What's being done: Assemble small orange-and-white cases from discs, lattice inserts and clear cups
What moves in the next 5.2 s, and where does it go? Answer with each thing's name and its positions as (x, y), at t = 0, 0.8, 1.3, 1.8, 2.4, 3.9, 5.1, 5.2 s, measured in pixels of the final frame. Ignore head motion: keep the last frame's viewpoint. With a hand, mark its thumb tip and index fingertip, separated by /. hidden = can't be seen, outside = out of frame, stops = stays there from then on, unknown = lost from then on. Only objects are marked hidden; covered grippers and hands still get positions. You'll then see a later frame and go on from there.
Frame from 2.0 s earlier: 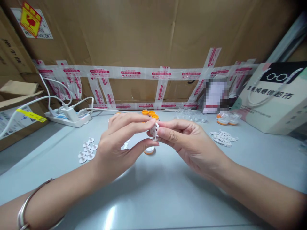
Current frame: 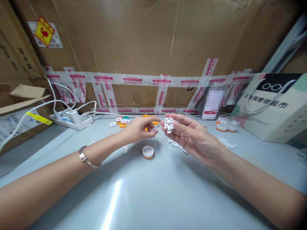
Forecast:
white lattice insert: (169, 125) (154, 133) (153, 137) (160, 134) (157, 137) (152, 142) (151, 139) (151, 138)
small white lattice flap: (160, 133) (150, 132) (152, 134) (158, 134) (155, 137) (150, 140) hidden hidden
left hand: (157, 132)/(161, 128) (152, 137)/(153, 124) (152, 137)/(153, 125) (132, 120)/(148, 128) (144, 138)/(143, 137) (150, 145)/(157, 134) (149, 136)/(153, 134) (151, 136)/(153, 134)
right hand: (173, 122)/(168, 116) (157, 134)/(156, 126) (156, 135)/(156, 128) (164, 131)/(162, 122) (161, 134)/(157, 126) (154, 140)/(149, 133) (153, 137)/(148, 137) (153, 137)/(148, 136)

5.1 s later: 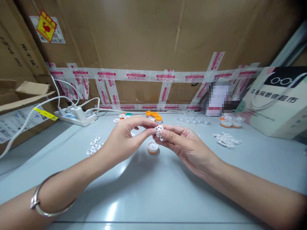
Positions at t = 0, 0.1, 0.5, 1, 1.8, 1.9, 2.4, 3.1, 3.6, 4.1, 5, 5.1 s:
white lattice insert: (159, 132) (159, 132) (155, 133) (152, 142) (155, 142) (155, 142) (155, 138) stops
clear plastic cup: hidden hidden hidden hidden hidden hidden hidden hidden (161, 123) (154, 136) stops
left hand: (157, 130)/(160, 128) (159, 130)/(160, 128) (158, 132)/(157, 129) (153, 140)/(154, 139) (155, 143)/(156, 144) (155, 142)/(155, 143) (154, 139)/(155, 139) (154, 141)/(158, 133) (156, 151)/(152, 136) (156, 149)/(151, 142) (156, 148)/(155, 145) (156, 148)/(155, 145)
right hand: (162, 131)/(155, 131) (161, 130)/(155, 130) (160, 130)/(159, 132) (153, 155)/(154, 140) (152, 150)/(152, 145) (152, 150)/(152, 145) (152, 146)/(151, 141) (181, 116)/(182, 113) (164, 124)/(163, 118) (155, 142)/(149, 133) (155, 142)/(146, 137) (155, 142)/(147, 137)

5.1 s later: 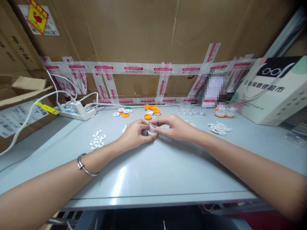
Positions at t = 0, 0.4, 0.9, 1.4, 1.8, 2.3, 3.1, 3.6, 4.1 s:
white lattice insert: (152, 128) (153, 128) (153, 128) (153, 130) (153, 129) (148, 113) (156, 102) stops
orange-and-white cap: (152, 133) (152, 132) (153, 133) (153, 134) (153, 134) (151, 119) (160, 113) stops
clear plastic cup: (152, 126) (153, 125) (153, 126) (154, 127) (154, 127) (148, 111) (155, 100) stops
left hand: (155, 136)/(154, 134) (155, 136)/(153, 135) (157, 137)/(154, 134) (156, 138)/(155, 133) (155, 138)/(155, 134) (154, 121)/(154, 121) (162, 110)/(167, 109) (161, 112)/(164, 113) (163, 111)/(165, 111)
right hand: (154, 130)/(146, 126) (152, 131)/(151, 125) (155, 124)/(147, 122) (156, 128)/(147, 127) (157, 130)/(148, 127) (157, 113)/(152, 113) (163, 109)/(157, 111) (164, 110)/(155, 112) (166, 108)/(158, 108)

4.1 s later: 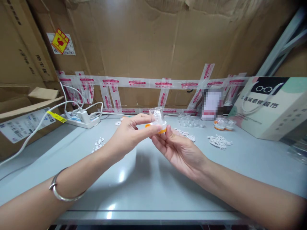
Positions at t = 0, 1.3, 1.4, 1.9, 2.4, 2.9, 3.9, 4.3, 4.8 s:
white lattice insert: (157, 118) (158, 118) (158, 118) (156, 118) (157, 118) (154, 126) (155, 127) (156, 127) (158, 127)
orange-and-white cap: (159, 128) (159, 128) (161, 128) (159, 127) (158, 128) (155, 134) stops
clear plastic cup: (156, 115) (156, 116) (156, 116) (154, 115) (155, 115) (151, 125) (154, 125) (155, 125) (156, 125)
left hand: (161, 126)/(164, 125) (163, 127)/(166, 128) (164, 128)/(167, 127) (162, 127)/(164, 127) (161, 127)/(165, 125) (152, 133)/(157, 116) (150, 135)/(155, 115) (151, 135)/(153, 132) (152, 136)/(154, 131)
right hand: (164, 124)/(157, 122) (166, 125)/(163, 124) (168, 123)/(161, 122) (167, 124)/(155, 128) (166, 125)/(155, 130) (161, 131)/(155, 128) (158, 132)/(154, 130) (161, 130)/(153, 130) (158, 136)/(151, 129)

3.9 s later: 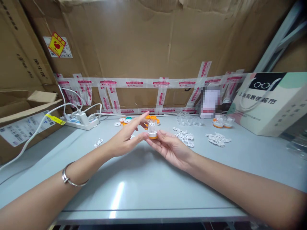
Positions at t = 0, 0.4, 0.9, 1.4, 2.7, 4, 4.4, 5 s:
orange-and-white cap: (153, 135) (153, 134) (155, 135) hidden (230, 128) stops
clear plastic cup: (152, 125) (153, 124) (155, 125) hidden (232, 121) stops
small white disc: hidden hidden hidden hidden hidden hidden (98, 141) (125, 144)
left hand: (147, 134)/(152, 115) (148, 135)/(150, 132) (150, 136)/(151, 131) (153, 142)/(155, 135) unknown

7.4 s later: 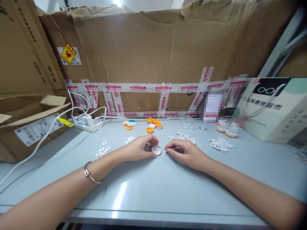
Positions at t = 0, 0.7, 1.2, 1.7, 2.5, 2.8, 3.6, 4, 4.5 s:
left hand: (158, 155)/(159, 145) (106, 134)/(106, 133) (106, 133)/(106, 134) (155, 147)/(156, 149) (153, 147)/(155, 148) (151, 149)/(156, 151) (150, 153)/(156, 153) stops
right hand: (169, 150)/(165, 152) (158, 154)/(159, 143) (157, 156)/(157, 147) (155, 154)/(156, 149) (155, 154)/(155, 149) (156, 155)/(156, 143) (158, 153)/(155, 152) stops

